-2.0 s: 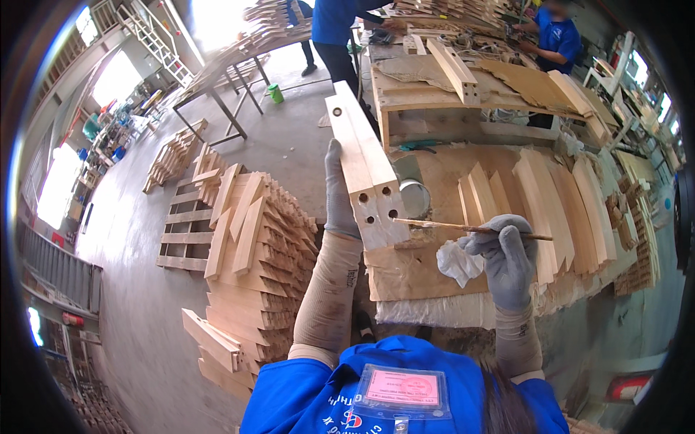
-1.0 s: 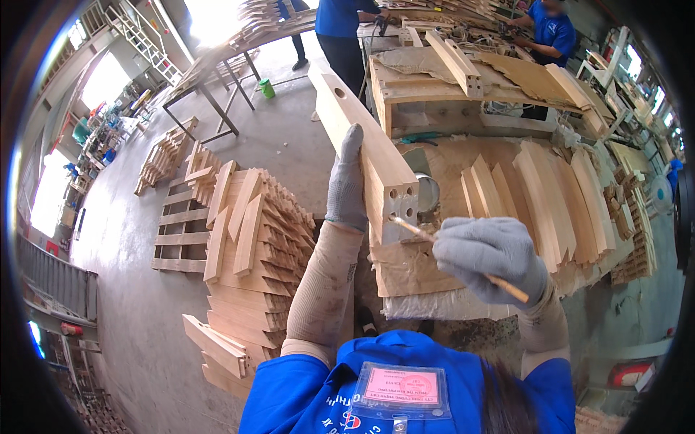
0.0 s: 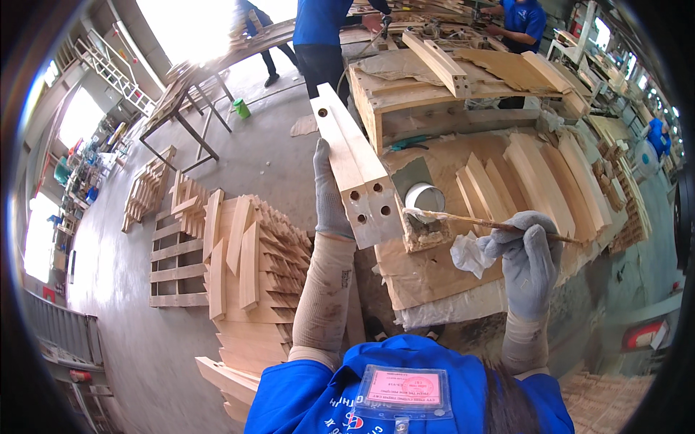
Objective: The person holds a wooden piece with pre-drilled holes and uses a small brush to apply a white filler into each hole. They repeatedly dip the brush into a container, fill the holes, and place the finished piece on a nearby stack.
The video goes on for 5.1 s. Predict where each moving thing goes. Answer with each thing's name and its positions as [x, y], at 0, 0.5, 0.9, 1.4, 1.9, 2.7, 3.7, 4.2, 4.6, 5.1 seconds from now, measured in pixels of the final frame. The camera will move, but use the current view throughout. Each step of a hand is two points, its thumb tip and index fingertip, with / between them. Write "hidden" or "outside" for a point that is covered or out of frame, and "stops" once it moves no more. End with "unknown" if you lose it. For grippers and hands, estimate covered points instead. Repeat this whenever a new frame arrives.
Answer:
thin wooden glue brush: [494, 225] [478, 223] [535, 165] [498, 80] [437, 43] [433, 32] [568, 237] [563, 231] [575, 232] [562, 258]
pair of drilled wooden pieces: [356, 165] [352, 160] [375, 142] [458, 84] [424, 67] [403, 70] stops
short drilled wooden piece: hidden hidden hidden hidden hidden hidden [482, 200] [504, 190] [523, 208] [523, 229]
long curved drilled wooden piece: [533, 190] [533, 190] [533, 190] [533, 190] [533, 190] [533, 190] [533, 190] [540, 189] [548, 192] [539, 216]
left hand: [320, 143]/[359, 140] [315, 139]/[367, 140] [345, 128]/[388, 129] [455, 114]/[452, 112] [380, 98]/[355, 91] [295, 264]/[289, 253] [489, 209]/[486, 188] [491, 200]/[491, 184] [525, 188]/[529, 199] [525, 215]/[533, 227]
right hand: [534, 227]/[516, 219] [518, 217]/[499, 213] [526, 197]/[533, 166] [464, 103]/[488, 71] [413, 62]/[422, 40] [419, 51]/[431, 22] [546, 244]/[559, 232] [544, 239]/[554, 227] [555, 241]/[563, 229] [538, 265]/[550, 251]

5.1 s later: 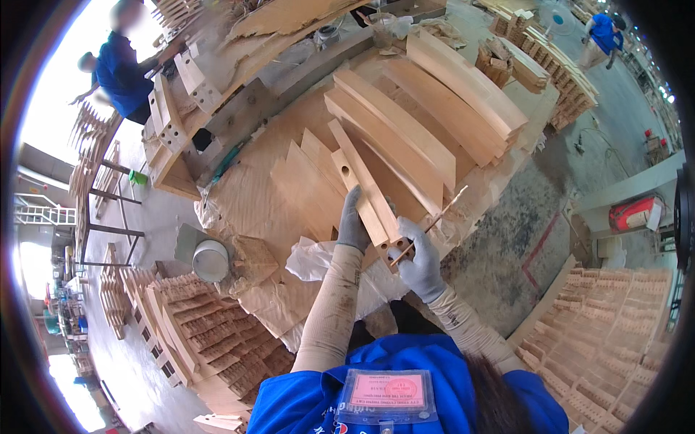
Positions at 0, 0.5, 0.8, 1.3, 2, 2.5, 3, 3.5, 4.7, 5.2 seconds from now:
thin wooden glue brush: [430, 226] [424, 225] [423, 226] [419, 228] [422, 227] [421, 231] [419, 234] [376, 229] [255, 273] [259, 282]
short drilled wooden piece: [363, 204] [365, 203] [363, 203] [358, 204] [359, 205] [359, 206] [359, 207] [199, 273] [139, 331] [142, 330]
long curved drilled wooden piece: [366, 184] [366, 187] [367, 187] [366, 193] [366, 193] [365, 194] [364, 195] [207, 235] [133, 308] [137, 309]
left hand: [355, 187]/[382, 190] [356, 189]/[384, 194] [346, 191]/[384, 192] [343, 196]/[382, 195] [343, 196]/[380, 192] [344, 198]/[387, 197] [343, 199]/[380, 196] [178, 277]/[212, 233] [133, 344]/[140, 313] [134, 342]/[140, 312]
right hand: [392, 252]/[401, 228] [391, 250]/[400, 227] [391, 252]/[399, 229] [393, 261]/[395, 226] [394, 259]/[397, 224] [393, 256]/[396, 231] [386, 255]/[394, 231] [409, 229]/[378, 214] [268, 272]/[263, 270] [269, 280]/[262, 278]

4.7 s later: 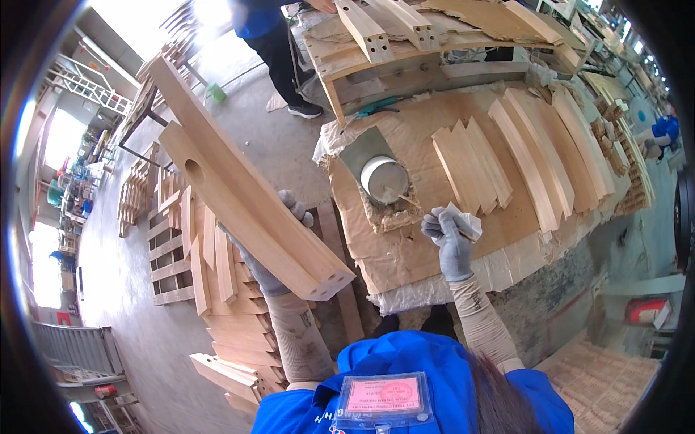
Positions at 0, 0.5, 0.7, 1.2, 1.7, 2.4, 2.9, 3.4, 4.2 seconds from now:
thin wooden glue brush: [424, 212] [419, 223] [419, 223] [448, 165] [445, 184] [468, 213] [487, 205] [479, 181] [495, 235]
short drilled wooden piece: [241, 215] [246, 216] [254, 215] [297, 191] [331, 168] [332, 171] [324, 176] [322, 184] [309, 189]
long curved drilled wooden piece: [248, 182] [251, 187] [258, 190] [313, 174] [349, 149] [356, 147] [350, 153] [346, 161] [337, 163]
left hand: [221, 229]/[264, 191] [223, 227]/[263, 190] [230, 221]/[274, 190] [275, 185]/[319, 162] [299, 153]/[346, 132] [305, 153]/[346, 126] [302, 160]/[335, 127] [301, 170]/[339, 138] [274, 175]/[328, 143]
right hand: [443, 215]/[433, 213] [436, 223]/[423, 220] [445, 224]/[432, 221] [473, 160]/[465, 167] [478, 154]/[464, 166] [499, 187]/[485, 193] [522, 175]/[507, 184] [518, 168]/[505, 162] [537, 211]/[537, 209]

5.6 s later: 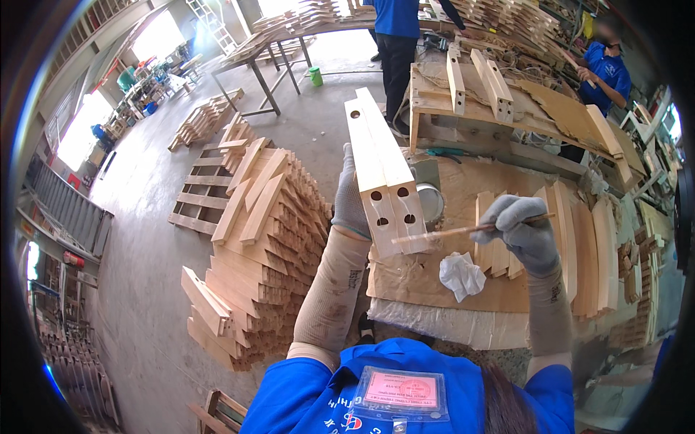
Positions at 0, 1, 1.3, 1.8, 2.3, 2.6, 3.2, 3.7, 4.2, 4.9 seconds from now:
thin wooden glue brush: [474, 229] [486, 199] [444, 213] [449, 244] [435, 243] [450, 236] [492, 233] [506, 227] [492, 242] [514, 227]
short drilled wooden piece: [368, 168] [342, 180] [339, 187] [341, 180] [338, 181] [339, 181] [367, 159] [369, 154] [368, 149] [363, 147]
long curved drilled wooden piece: [391, 159] [360, 170] [354, 177] [355, 172] [352, 174] [354, 173] [385, 153] [388, 148] [387, 144] [382, 141]
left hand: [350, 149]/[384, 142] [320, 163]/[358, 155] [317, 168]/[349, 165] [323, 162]/[353, 161] [320, 164]/[348, 161] [322, 163]/[352, 161] [349, 144]/[376, 139] [351, 136]/[378, 131] [348, 129]/[373, 123] [342, 127]/[367, 121]
right hand: [501, 236]/[498, 228] [487, 193]/[482, 195] [439, 205]/[439, 211] [453, 244]/[453, 239] [445, 249]/[443, 247] [462, 242]/[461, 236] [485, 228]/[486, 225] [512, 219]/[508, 219] [473, 236]/[477, 235] [513, 223]/[511, 217]

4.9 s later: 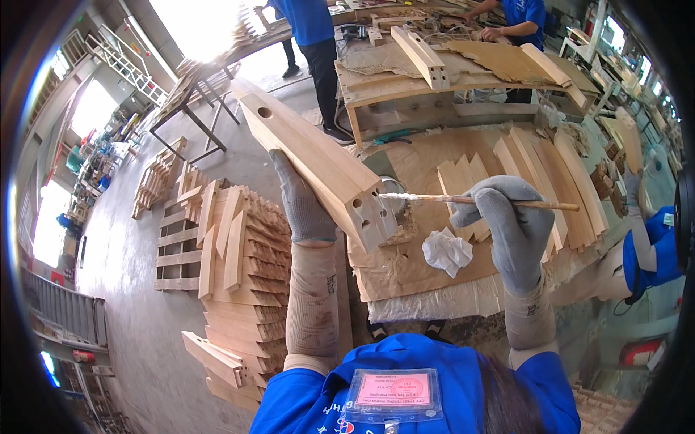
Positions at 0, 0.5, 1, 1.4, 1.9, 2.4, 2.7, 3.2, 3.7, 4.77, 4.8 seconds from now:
thin wooden glue brush: [479, 201] [460, 202] [475, 199] [447, 215] [438, 213] [430, 181] [411, 196] [421, 224] [426, 205] [445, 193] [444, 193]
short drilled wooden piece: [304, 165] [302, 168] [291, 177] [297, 176] [294, 174] [294, 188] [298, 190] [295, 195] [296, 196] [317, 175] [317, 174]
long curved drilled wooden piece: [320, 153] [319, 156] [307, 164] [312, 162] [308, 162] [309, 173] [314, 176] [308, 182] [310, 183] [327, 165] [328, 165]
left hand: [276, 153]/[301, 137] [277, 156]/[305, 141] [264, 166]/[287, 149] [270, 162]/[296, 147] [269, 162]/[289, 148] [272, 177]/[305, 160] [275, 179]/[310, 162] [267, 182]/[295, 166] [273, 182]/[297, 166] [291, 161]/[316, 154] [292, 161]/[317, 154]
right hand: [476, 196]/[473, 191] [436, 204]/[434, 199] [485, 190]/[477, 190] [422, 217]/[418, 211] [418, 215]/[421, 211] [427, 174]/[425, 179] [399, 194]/[402, 198] [422, 221]/[419, 222] [439, 202]/[435, 207] [452, 187]/[447, 187] [448, 187]/[443, 187]

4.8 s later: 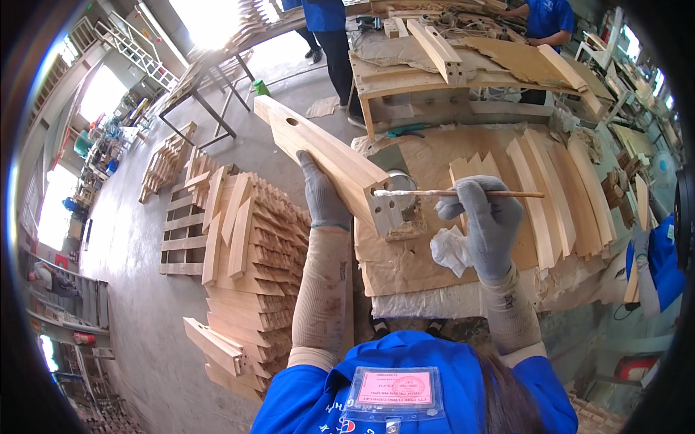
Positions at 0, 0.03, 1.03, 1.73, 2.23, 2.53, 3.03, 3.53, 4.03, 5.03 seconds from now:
thin wooden glue brush: [459, 193] [458, 193] [453, 215] [467, 215] [445, 198] [446, 203] [424, 200] [432, 222] [423, 216] [437, 227]
short drilled wooden piece: [327, 166] [328, 166] [320, 164] [313, 163] [319, 166] [312, 167] [318, 176] [312, 179] [306, 177] [306, 166]
long curved drilled wooden piece: [338, 156] [338, 156] [333, 153] [327, 152] [330, 157] [324, 156] [337, 163] [333, 163] [327, 162] [327, 153]
left hand: [301, 151]/[327, 145] [302, 151]/[328, 144] [295, 151]/[320, 143] [287, 152]/[312, 143] [291, 150]/[318, 142] [285, 153]/[310, 144] [287, 158]/[328, 142] [281, 160]/[325, 143] [273, 161]/[320, 142] [283, 147]/[319, 130]
right hand: [466, 188]/[462, 188] [462, 187]/[458, 187] [439, 213]/[436, 213] [474, 208]/[467, 207] [422, 200]/[420, 198] [439, 194]/[431, 198] [456, 196]/[441, 191] [454, 231]/[449, 228] [447, 225]/[448, 227] [462, 241]/[469, 237]

